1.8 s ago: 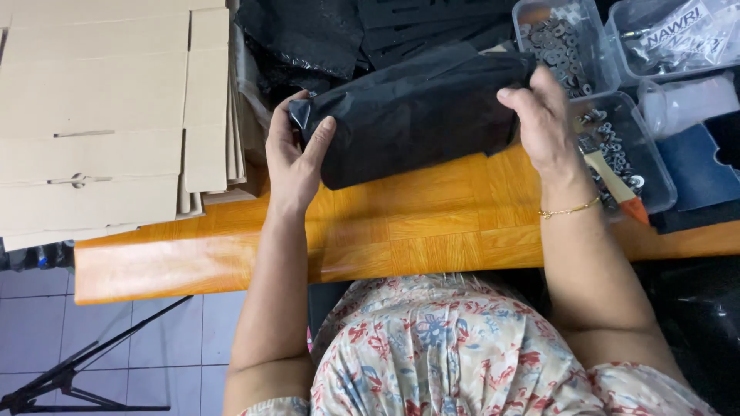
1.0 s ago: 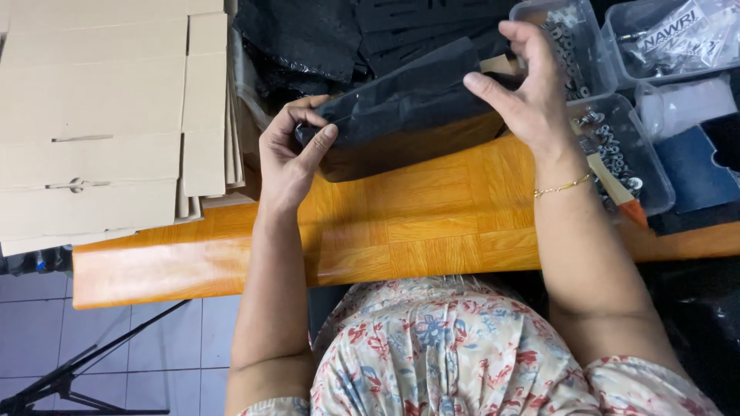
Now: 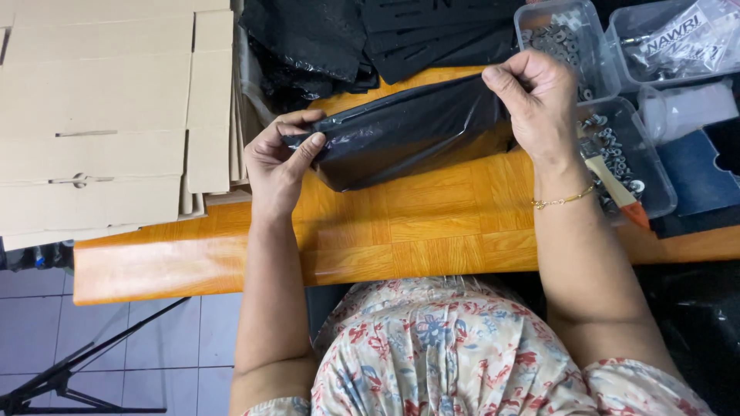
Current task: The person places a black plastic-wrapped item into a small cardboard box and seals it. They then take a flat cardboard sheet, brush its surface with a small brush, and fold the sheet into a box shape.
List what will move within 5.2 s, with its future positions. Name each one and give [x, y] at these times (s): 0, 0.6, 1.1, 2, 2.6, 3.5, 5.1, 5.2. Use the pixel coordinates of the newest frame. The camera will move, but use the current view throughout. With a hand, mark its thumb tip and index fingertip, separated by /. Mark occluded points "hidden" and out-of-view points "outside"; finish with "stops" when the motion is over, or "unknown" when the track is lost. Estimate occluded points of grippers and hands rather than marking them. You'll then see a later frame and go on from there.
black plastic-wrapped box: [410, 131] [415, 146] [413, 147] [432, 152] [431, 136] [582, 174] hidden outside
left hand: [321, 137]/[309, 143] [312, 128]/[306, 135] [316, 123]/[302, 127] [387, 181]/[358, 122] [379, 147]/[342, 135] [505, 191]/[516, 212] outside outside
right hand: [488, 68]/[494, 80] [472, 105]/[476, 97] [481, 88]/[488, 97] [493, 94]/[480, 95] [574, 55]/[524, 55] [549, 249]/[567, 186] unknown

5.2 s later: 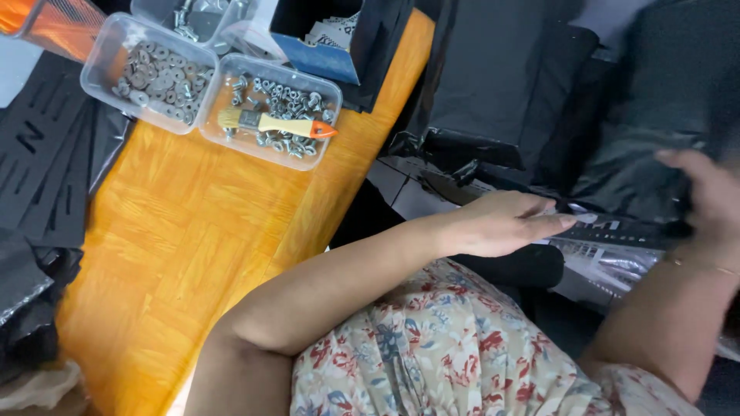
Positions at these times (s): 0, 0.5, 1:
black plastic-wrapped box: [659, 110] [604, 115] [598, 111]
left hand: [573, 218]/[531, 235] [485, 233]/[495, 204] [341, 256]/[358, 207]
right hand: [667, 165]/[670, 141] [593, 137]/[611, 133] [620, 116]/[624, 141]

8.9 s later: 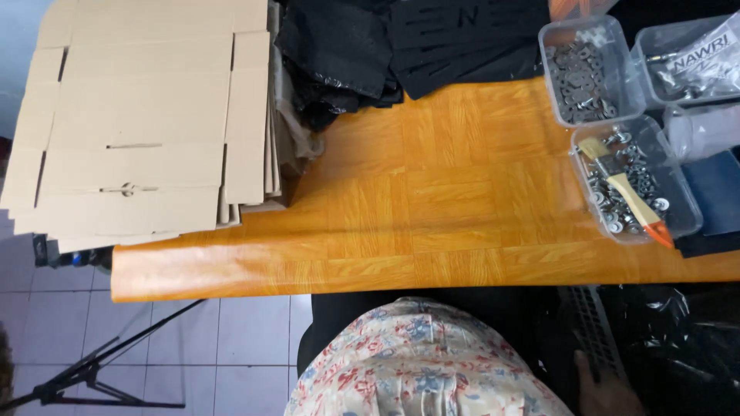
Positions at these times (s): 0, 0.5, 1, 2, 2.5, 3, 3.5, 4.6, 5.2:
flat die-cut cardboard sheet: [141, 98] [141, 98] [141, 98] [142, 111] [146, 115] [160, 114] [276, 148] [425, 123] [419, 129]
small brush with orange-tipped handle: [627, 194] [627, 194] [627, 194] [627, 194] [627, 194] [627, 194] [627, 194] [598, 158] [660, 165]
right hand: [580, 349]/[594, 379] [586, 351]/[598, 384] [542, 334]/[570, 351] [380, 116]/[384, 117] [332, 150]/[335, 154] [312, 196]/[317, 200] [387, 178]/[379, 154] [580, 163]/[596, 144] [661, 189]/[669, 173]

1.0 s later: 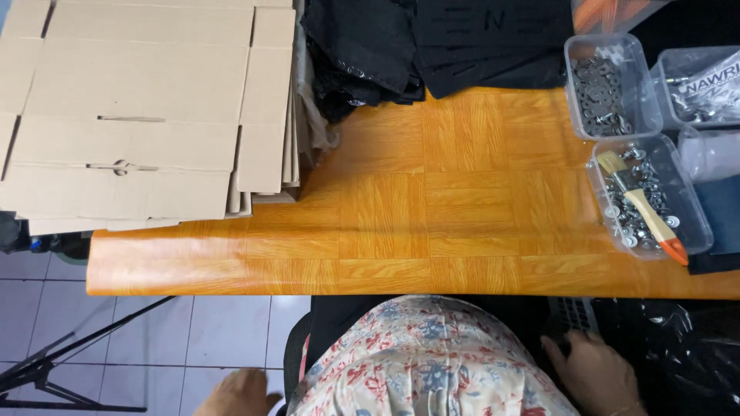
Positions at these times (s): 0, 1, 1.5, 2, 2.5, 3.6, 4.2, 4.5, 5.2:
flat die-cut cardboard sheet: [141, 67] [135, 72] [140, 76] [156, 76] [292, 124] [441, 115] [433, 121] [439, 123] [445, 126]
small brush with orange-tipped handle: [644, 209] [644, 209] [644, 209] [644, 209] [644, 209] [621, 163] [680, 174] [610, 158] [473, 91]
left hand: [288, 379]/[274, 390] [311, 105]/[255, 76] [299, 161]/[218, 120] [227, 167]/[228, 182] [393, 243]/[374, 190] [445, 185]/[417, 140] [445, 183]/[418, 132] [430, 167]/[417, 136] [377, 115]/[387, 108]
right hand: [544, 336]/[568, 354] [406, 100]/[411, 102] [359, 130]/[362, 135] [340, 177]/[343, 182] [428, 163]/[421, 135] [606, 166]/[623, 148] [684, 197]/[692, 182] [633, 139]/[652, 130] [467, 91]/[469, 85]

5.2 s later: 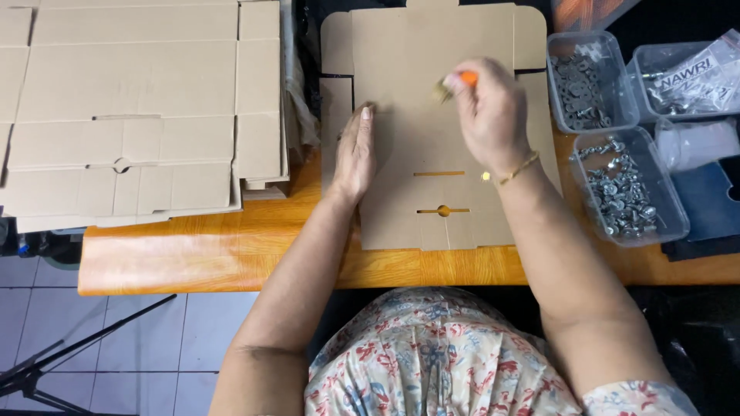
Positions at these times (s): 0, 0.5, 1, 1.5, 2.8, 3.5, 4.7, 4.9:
small brush with orange-tipped handle: [456, 84] [511, 81] [493, 90] [520, 140] [498, 184] [395, 54] [419, 240] [466, 209]
left hand: [365, 111]/[376, 106] [407, 140]/[393, 120] [407, 150]/[394, 116] [410, 150]/[395, 115] [409, 156]/[393, 119] [338, 116]/[338, 98] [413, 153]/[398, 122] [412, 156]/[397, 122]
right hand: [450, 85]/[452, 79] [526, 57]/[525, 54] [499, 70]/[501, 76] [519, 114]/[527, 124] [510, 152]/[499, 157] [384, 69]/[381, 57] [424, 248]/[421, 236] [469, 220]/[465, 207]

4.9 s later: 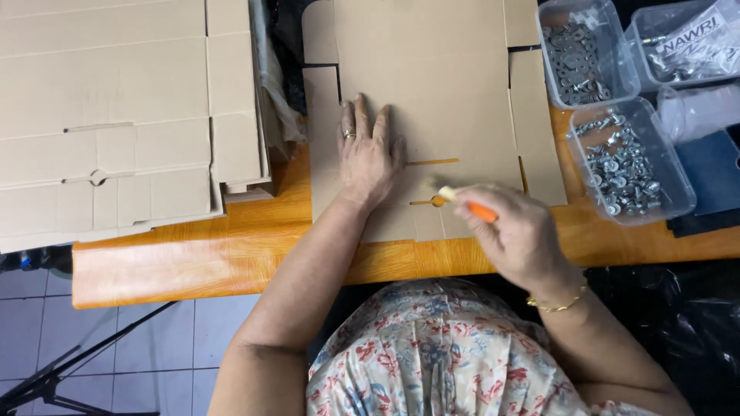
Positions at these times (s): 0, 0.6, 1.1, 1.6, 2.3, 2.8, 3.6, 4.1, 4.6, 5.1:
small brush with orange-tipped handle: [456, 198] [427, 240] [510, 119] [536, 91] [457, 144] [427, 109] [456, 70] [448, 81] [441, 99] [418, 174]
right hand: [460, 209]/[455, 196] [436, 239]/[429, 231] [512, 140]/[510, 126] [530, 100]/[531, 91] [453, 100]/[444, 122] [436, 89]/[430, 93] [454, 77]/[450, 64] [451, 80]/[449, 77] [463, 77]/[467, 72] [441, 155]/[448, 149]

